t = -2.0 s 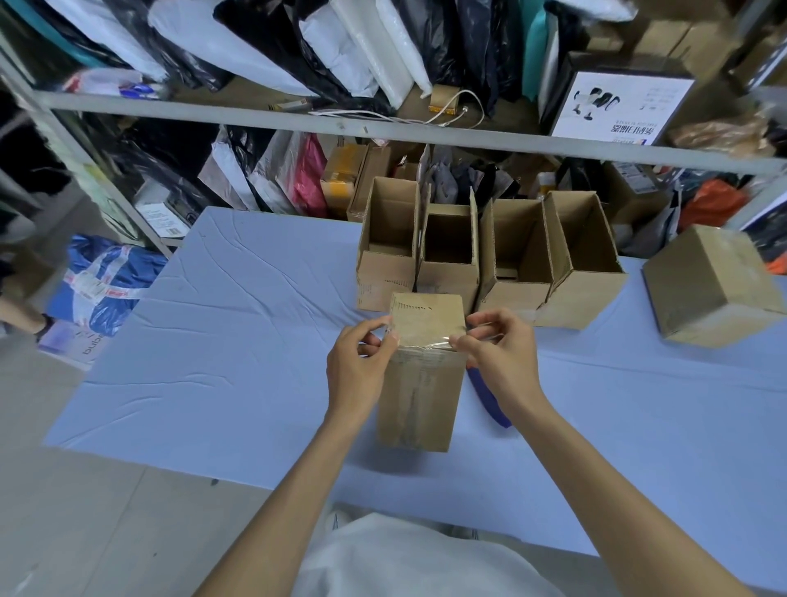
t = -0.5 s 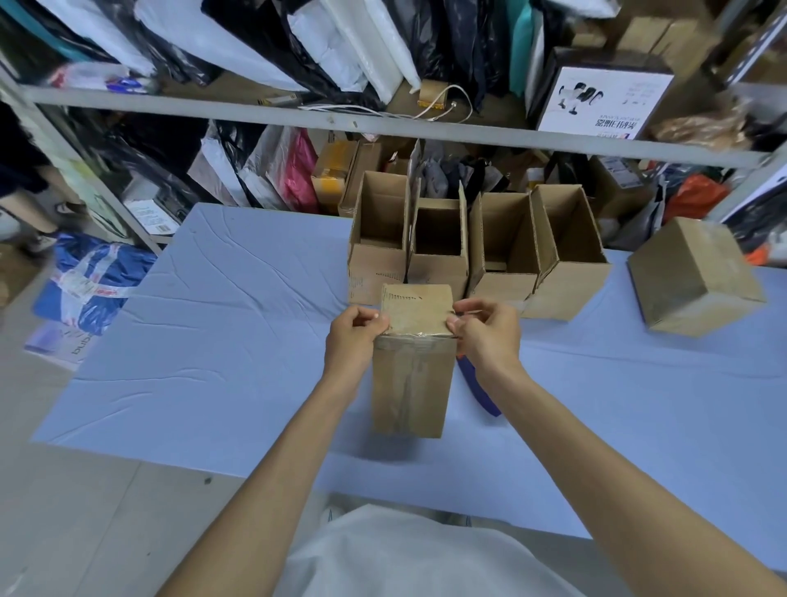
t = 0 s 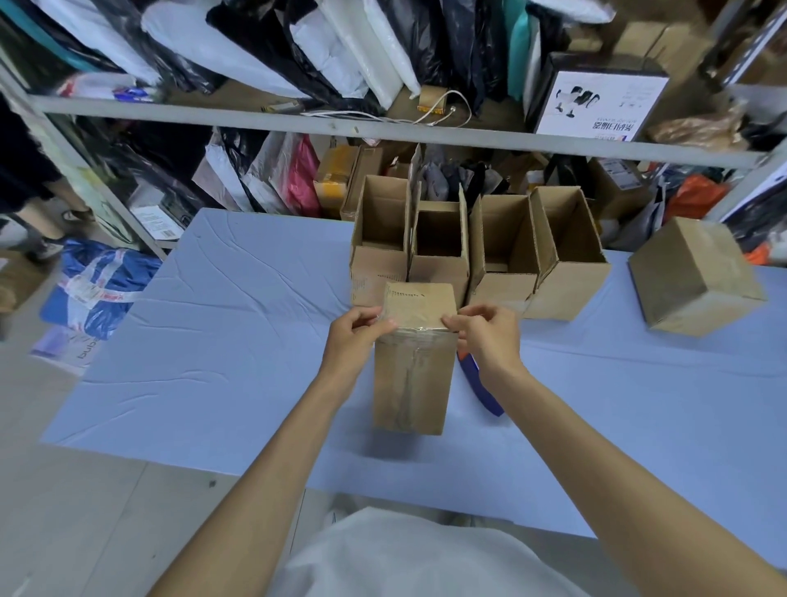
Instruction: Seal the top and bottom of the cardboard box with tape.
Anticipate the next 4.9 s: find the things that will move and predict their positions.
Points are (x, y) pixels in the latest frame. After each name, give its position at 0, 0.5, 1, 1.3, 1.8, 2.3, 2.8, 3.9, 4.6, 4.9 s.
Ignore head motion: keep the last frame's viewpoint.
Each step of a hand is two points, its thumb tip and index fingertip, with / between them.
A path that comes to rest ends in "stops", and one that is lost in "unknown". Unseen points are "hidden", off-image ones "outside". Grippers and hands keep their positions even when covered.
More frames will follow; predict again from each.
taped brown cardboard box: (414, 359) (417, 354) (419, 352) (410, 350) (401, 367) (398, 369) (388, 358) (380, 349) stops
orange and blue tape dispenser: (481, 388) (481, 388) (481, 388) (481, 388) (481, 388) (481, 388) (488, 361) (466, 352) (446, 370) (439, 378)
left hand: (393, 318)/(385, 309) (376, 310)/(373, 299) (387, 317)/(368, 314) (387, 332)/(371, 333) (385, 372)/(361, 344) (390, 383)/(358, 343) (387, 380)/(369, 331) (425, 357)/(439, 347) (400, 367)/(400, 370) (387, 377)/(392, 388)
right hand: (443, 316)/(455, 314) (433, 321)/(446, 309) (447, 324)/(457, 304) (463, 310)/(465, 321) (425, 353)/(428, 353) (420, 376)/(431, 363) (472, 388)/(496, 374) (485, 380)/(478, 348) (440, 380)/(459, 365) (433, 409)/(445, 369)

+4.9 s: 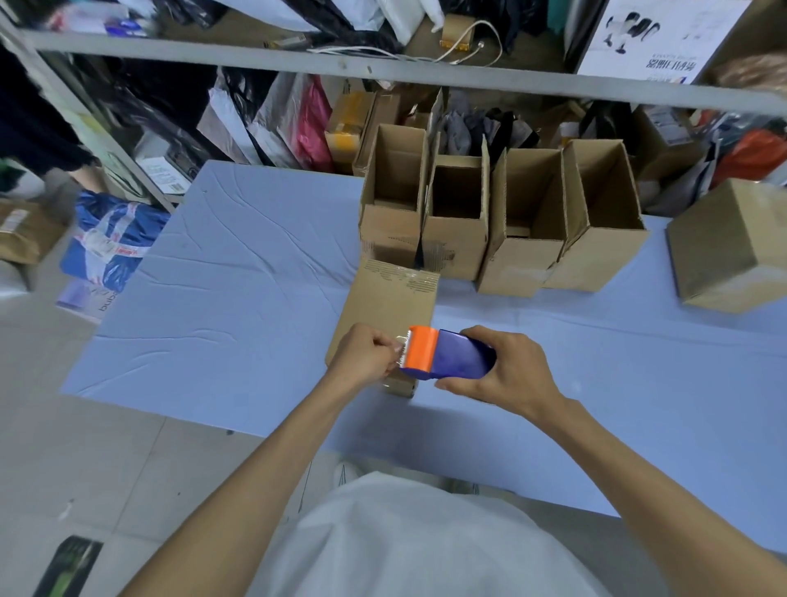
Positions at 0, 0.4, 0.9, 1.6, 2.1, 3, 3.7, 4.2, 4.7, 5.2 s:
taped brown cardboard box: (384, 318) (384, 318) (386, 327) (386, 326) (389, 326) (424, 322) (397, 317) (392, 317) (398, 325) (396, 326)
orange and blue tape dispenser: (446, 354) (505, 380) (517, 396) (507, 395) (504, 396) (500, 377) (433, 362) (434, 365) (476, 379) (455, 379)
left hand: (394, 346)/(398, 358) (370, 355)/(370, 364) (392, 374)/(373, 350) (400, 367)/(369, 352) (380, 366)/(351, 345) (418, 330)/(385, 301) (414, 360)/(386, 282) (394, 367)/(367, 290) stops
right hand: (439, 383)/(455, 341) (500, 409)/(511, 367) (508, 424)/(521, 384) (502, 423)/(515, 386) (498, 423)/(512, 388) (487, 403)/(506, 365) (429, 395)/(454, 357) (437, 401)/(455, 356) (477, 406)/(497, 371) (455, 398)/(475, 365)

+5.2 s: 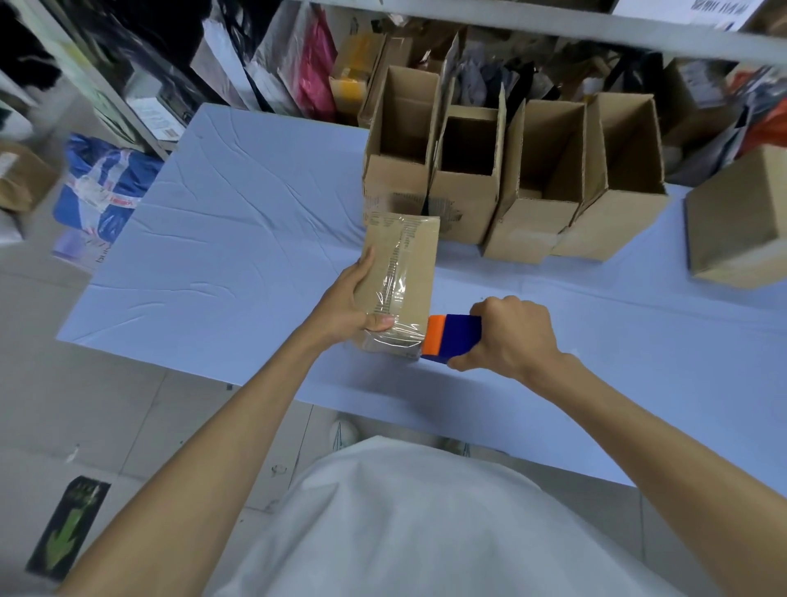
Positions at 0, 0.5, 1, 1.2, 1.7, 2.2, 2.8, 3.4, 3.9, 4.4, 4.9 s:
taped brown cardboard box: (397, 284) (396, 285) (397, 285) (392, 284) (392, 281) (398, 268) (397, 274) (394, 297) (394, 280) stops
orange and blue tape dispenser: (456, 337) (491, 298) (490, 321) (485, 326) (480, 317) stops
left hand: (394, 324)/(372, 251) (391, 325)/(371, 252) (396, 322)/(368, 248) (368, 306)/(347, 260) (364, 306)/(348, 274) (391, 257)/(373, 258) (372, 233)/(366, 221) (380, 247)/(350, 240) (376, 235)/(351, 226) (370, 238)/(358, 230) (371, 235)/(365, 243)
right hand: (454, 359)/(475, 328) (481, 319)/(503, 288) (500, 347)/(503, 318) (496, 340)/(507, 312) (430, 343)/(438, 323) (403, 328)/(451, 230) (434, 278)/(458, 220) (425, 270)/(443, 268) (426, 261)/(445, 248) (425, 247)/(438, 237) (419, 252)/(426, 243)

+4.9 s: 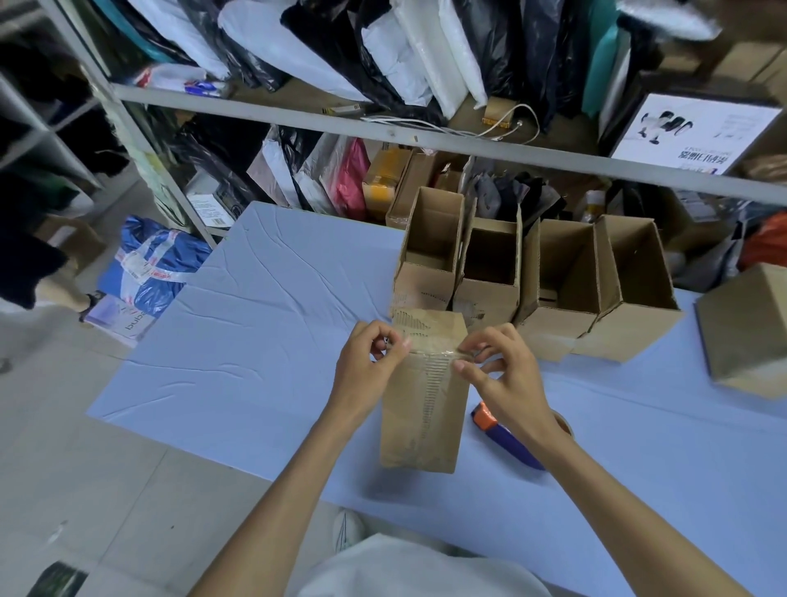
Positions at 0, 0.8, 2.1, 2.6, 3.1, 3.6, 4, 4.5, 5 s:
taped brown cardboard box: (424, 390) (428, 392) (430, 394) (438, 394) (427, 393) (432, 383) (425, 378) (484, 344) (656, 397)
left hand: (407, 341)/(402, 348) (410, 341)/(400, 351) (408, 350)/(409, 335) (425, 346)/(418, 337) (413, 335)/(410, 334) (417, 314)/(427, 311) (407, 353)/(389, 327) (465, 338)/(453, 299) (682, 354)/(642, 333)
right hand: (451, 359)/(460, 353) (450, 344)/(461, 355) (433, 354)/(459, 329) (467, 356)/(475, 330) (439, 338)/(457, 354) (478, 332)/(465, 342) (443, 378)/(451, 360) (521, 335)/(523, 355) (732, 391)/(733, 409)

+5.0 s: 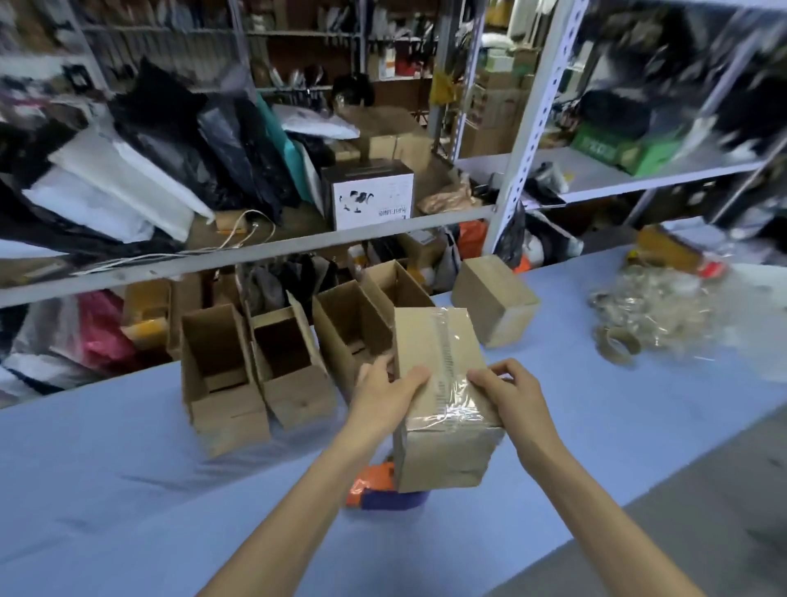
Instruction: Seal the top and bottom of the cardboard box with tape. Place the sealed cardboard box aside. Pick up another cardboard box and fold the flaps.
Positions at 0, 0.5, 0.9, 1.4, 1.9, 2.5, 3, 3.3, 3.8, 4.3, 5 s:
taped brown cardboard box: (444, 396) (503, 337) (481, 298) (458, 299) (455, 304) stops
brown cardboard box with flaps: (396, 295) (396, 295) (396, 295) (396, 295) (396, 295) (423, 294) (444, 372) (398, 415) (268, 509) (260, 529) (262, 527)
left hand: (429, 366)/(409, 357) (503, 305)/(481, 310) (495, 287)/(469, 284) (469, 296)/(449, 290) (457, 290)/(447, 266) (454, 292)/(442, 277) (455, 368)/(450, 362) (342, 425)/(312, 415) (161, 501)/(147, 500) (195, 560)/(157, 528) (200, 558)/(171, 517)
right hand: (468, 372)/(477, 382) (527, 305)/(536, 314) (507, 281)/(501, 277) (484, 288)/(486, 283) (486, 300)/(478, 289) (479, 275)/(476, 269) (465, 307)/(458, 304) (450, 339)/(439, 336) (316, 454)/(317, 425) (307, 503)/(304, 453) (299, 508)/(305, 459)

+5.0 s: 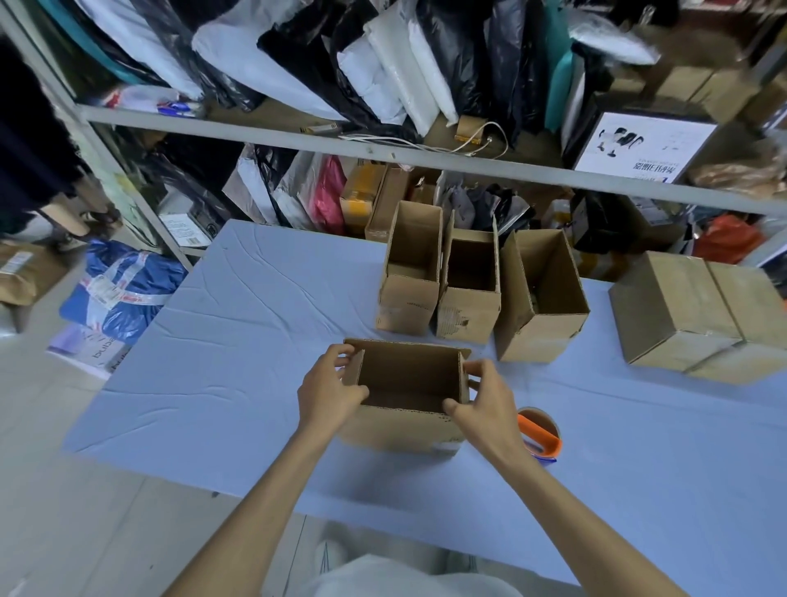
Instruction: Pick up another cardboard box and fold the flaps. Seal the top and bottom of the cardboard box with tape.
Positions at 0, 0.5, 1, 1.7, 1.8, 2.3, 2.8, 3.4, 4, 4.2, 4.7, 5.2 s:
orange and blue tape dispenser: (535, 437) (535, 437) (535, 437) (535, 437) (535, 437) (535, 437) (535, 437) (535, 437) (514, 430) (514, 430) (530, 380) (457, 366)
brown cardboard box with flaps: (406, 396) (411, 398) (411, 399) (411, 406) (410, 407) (412, 408) (413, 405) (412, 405) (411, 406) (410, 407) (411, 406) (455, 430)
left hand: (363, 389)/(353, 350) (375, 392)/(363, 356) (372, 386)/(372, 380) (369, 407)/(350, 353) (367, 399)/(357, 367) (366, 385)/(354, 373) (372, 375)/(354, 375) (368, 380)/(355, 382) (367, 378)/(355, 377) (367, 377)/(353, 377) (369, 373)/(355, 373) (413, 381)/(402, 385)
right hand: (442, 401)/(461, 367) (449, 396)/(463, 365) (451, 383)/(446, 394) (454, 422)/(465, 346) (456, 412)/(456, 367) (446, 393)/(461, 380) (449, 395)/(464, 384) (447, 397)/(469, 394) (503, 457)/(515, 429) (508, 459)/(515, 436) (539, 390)/(547, 388) (457, 402)/(471, 359)

